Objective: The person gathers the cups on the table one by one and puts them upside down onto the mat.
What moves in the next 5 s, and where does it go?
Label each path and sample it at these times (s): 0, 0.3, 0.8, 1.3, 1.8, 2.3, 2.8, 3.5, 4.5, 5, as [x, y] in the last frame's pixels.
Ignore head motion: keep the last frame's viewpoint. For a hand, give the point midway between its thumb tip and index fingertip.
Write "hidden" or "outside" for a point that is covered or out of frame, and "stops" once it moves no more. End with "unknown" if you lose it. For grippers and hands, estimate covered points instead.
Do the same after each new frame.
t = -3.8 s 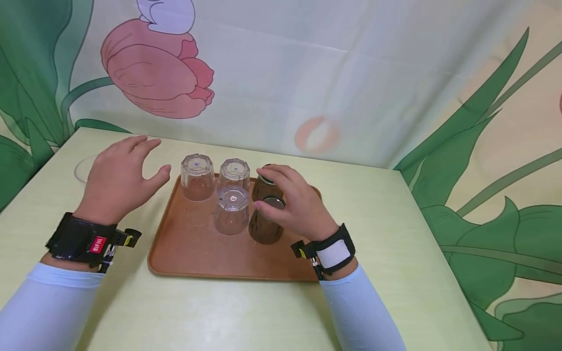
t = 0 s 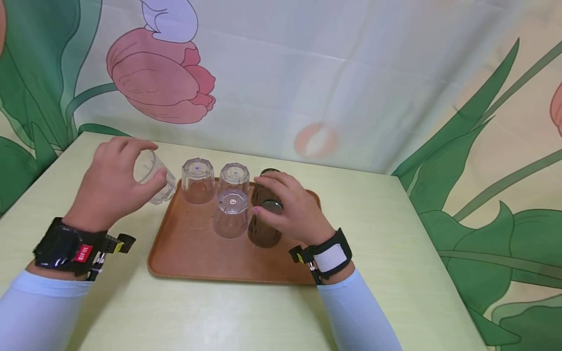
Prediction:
clear faceted plastic cup: [154, 177] [169, 179] [194, 187] [218, 198] [227, 202] [230, 204] [228, 201] [231, 191] [226, 194] [217, 193]
left hand: [167, 162] [181, 165] [205, 174] [223, 182] [229, 186] [231, 188] [225, 184] [180, 169] [183, 205] [179, 210]
right hand: [252, 193] [250, 194] [245, 197] [239, 202] [236, 204] [235, 204] [239, 202] [244, 196] [241, 198] [232, 194]

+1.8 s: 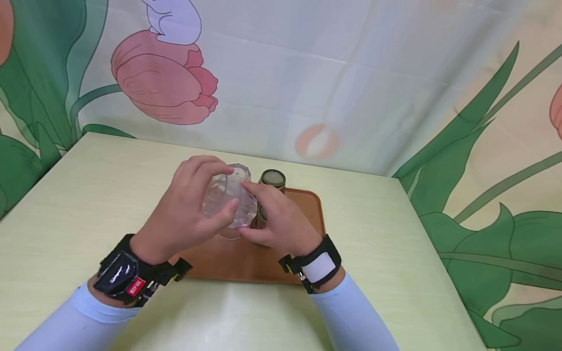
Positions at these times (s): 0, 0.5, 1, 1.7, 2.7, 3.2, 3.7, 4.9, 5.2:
clear faceted plastic cup: [229, 201] [232, 203] [230, 200] [233, 190] [229, 194] [222, 192] [210, 187] [195, 203] [194, 207]
left hand: [231, 185] [233, 188] [228, 183] [182, 169] [185, 206] [181, 210] stops
right hand: [238, 204] [237, 203] [241, 202] [246, 196] [242, 198] [234, 194] [219, 185] [192, 192] [190, 195]

